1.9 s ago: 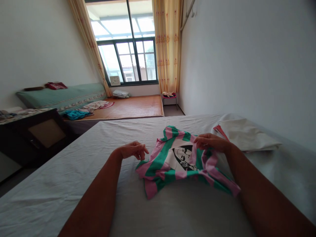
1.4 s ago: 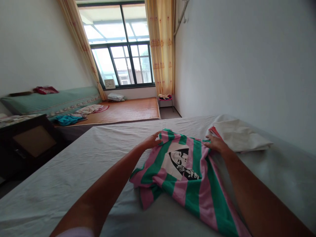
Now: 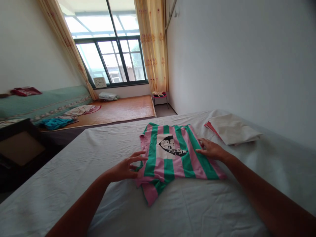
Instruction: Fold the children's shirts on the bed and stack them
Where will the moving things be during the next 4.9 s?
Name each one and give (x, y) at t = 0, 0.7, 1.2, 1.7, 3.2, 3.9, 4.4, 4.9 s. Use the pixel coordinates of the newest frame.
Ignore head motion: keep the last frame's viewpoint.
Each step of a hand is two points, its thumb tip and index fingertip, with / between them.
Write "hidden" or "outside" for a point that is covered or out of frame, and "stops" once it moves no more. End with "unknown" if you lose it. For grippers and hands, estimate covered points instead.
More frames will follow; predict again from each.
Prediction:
pink and green striped shirt: (173, 151) (173, 153) (172, 153) (169, 152) (165, 154) (163, 153) (169, 153) (169, 152)
left hand: (141, 174)/(148, 160) (139, 184)/(148, 178) (140, 146)/(141, 143) (136, 139)/(139, 139) (138, 139)/(140, 137) (135, 135)/(139, 132) (146, 142)/(149, 136) (147, 141)/(148, 136)
right hand: (196, 150)/(195, 140) (200, 150)/(204, 151) (199, 146)/(199, 147) (194, 136)/(197, 142) (148, 138)/(148, 130) (146, 123)/(146, 120) (178, 127)/(179, 123) (188, 149)/(185, 140)

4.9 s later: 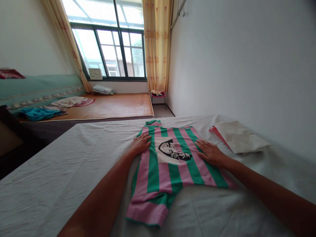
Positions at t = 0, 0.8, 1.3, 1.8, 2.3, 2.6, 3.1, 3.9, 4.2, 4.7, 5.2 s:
pink and green striped shirt: (175, 157) (175, 157) (177, 158) (178, 156) (173, 146) (174, 146) (177, 147) (178, 149) (177, 148) stops
left hand: (150, 143)/(151, 137) (143, 196)/(141, 194) (137, 220)/(143, 221) (153, 179)/(151, 173) (146, 146)/(143, 142) (147, 162)/(155, 150) (149, 160)/(154, 144) (136, 174)/(148, 155) (144, 156)/(146, 151) (147, 145)/(151, 139) (165, 160)/(166, 149)
right hand: (196, 155)/(192, 145) (215, 193)/(201, 177) (228, 185)/(219, 183) (219, 168)/(214, 166) (204, 145)/(203, 140) (211, 149)/(205, 145) (214, 151)/(211, 152) (216, 155)/(216, 158) (210, 150)/(209, 148) (207, 147)/(205, 146) (190, 164)/(182, 152)

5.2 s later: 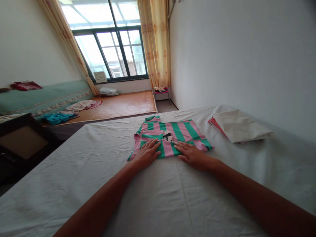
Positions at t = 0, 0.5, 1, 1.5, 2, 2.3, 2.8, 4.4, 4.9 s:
pink and green striped shirt: (170, 139) (170, 139) (170, 138) (170, 144) (169, 144) (168, 145) (169, 145) (164, 146) (171, 147)
left hand: (158, 151)/(160, 142) (154, 161)/(158, 148) (133, 157)/(140, 158) (146, 159)/(143, 161) (144, 142)/(144, 139) (143, 145)/(142, 135) (134, 145)/(142, 146) (143, 143)/(142, 134) (142, 144)/(148, 136)
right hand: (181, 154)/(175, 144) (198, 141)/(197, 134) (202, 143)/(198, 135) (197, 146)/(194, 145) (169, 140)/(169, 140) (159, 139)/(158, 136) (164, 148)/(159, 152) (149, 125)/(151, 124) (180, 125)/(175, 124)

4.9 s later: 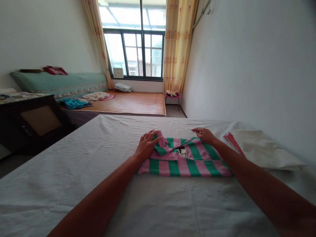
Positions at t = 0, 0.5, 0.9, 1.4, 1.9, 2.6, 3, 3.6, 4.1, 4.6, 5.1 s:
pink and green striped shirt: (184, 156) (184, 154) (186, 158) (186, 157) (185, 160) (185, 160) (186, 158) (186, 158) (185, 157) (181, 159) (163, 161)
left hand: (154, 146)/(162, 139) (151, 135)/(156, 132) (153, 170)/(162, 162) (143, 166)/(153, 165) (151, 166)/(154, 160) (155, 141)/(157, 138) (169, 159)/(168, 148) (170, 159)/(172, 149) (170, 159)/(171, 149) (165, 148)/(167, 148) (155, 143)/(152, 134)
right hand: (195, 134)/(190, 132) (206, 133)/(203, 130) (220, 154)/(213, 152) (179, 171)/(172, 170) (175, 148)/(177, 151) (176, 146)/(171, 143) (189, 151)/(186, 144) (215, 140)/(215, 139) (212, 147)/(218, 151) (204, 143)/(204, 142) (160, 138)/(157, 141)

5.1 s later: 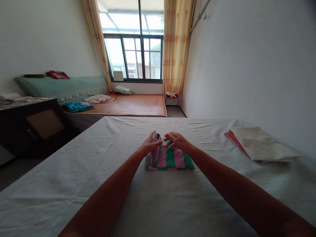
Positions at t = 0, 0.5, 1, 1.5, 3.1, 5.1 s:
pink and green striped shirt: (170, 156) (171, 154) (170, 154) (172, 154) (265, 138) (228, 127)
white shirt: (262, 144) (262, 144) (262, 144) (262, 144) (262, 144) (240, 149)
coral red shirt: (236, 142) (236, 142) (236, 142) (236, 142) (236, 142) (241, 110)
left hand: (162, 139)/(158, 132) (171, 148)/(177, 140) (154, 148)/(156, 150) (154, 148)/(160, 143) (165, 146)/(161, 146) (176, 150)/(176, 147)
right hand: (167, 134)/(164, 138) (170, 154)/(166, 146) (180, 146)/(182, 138) (182, 147)/(181, 145) (315, 142)/(314, 140) (233, 130)/(224, 127)

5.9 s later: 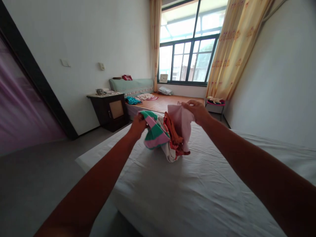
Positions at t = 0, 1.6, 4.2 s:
pink and green striped shirt: (155, 130) (130, 142) (130, 142)
white shirt: (169, 151) (154, 169) (178, 109)
coral red shirt: (170, 138) (165, 150) (143, 146)
rust brown shirt: (174, 134) (196, 142) (178, 151)
pale pink shirt: (182, 122) (180, 141) (180, 141)
left hand: (151, 118)/(154, 117) (157, 148)/(157, 149) (140, 130)/(141, 130)
right hand: (184, 102)/(188, 106) (205, 111)/(206, 110) (189, 82)/(190, 83)

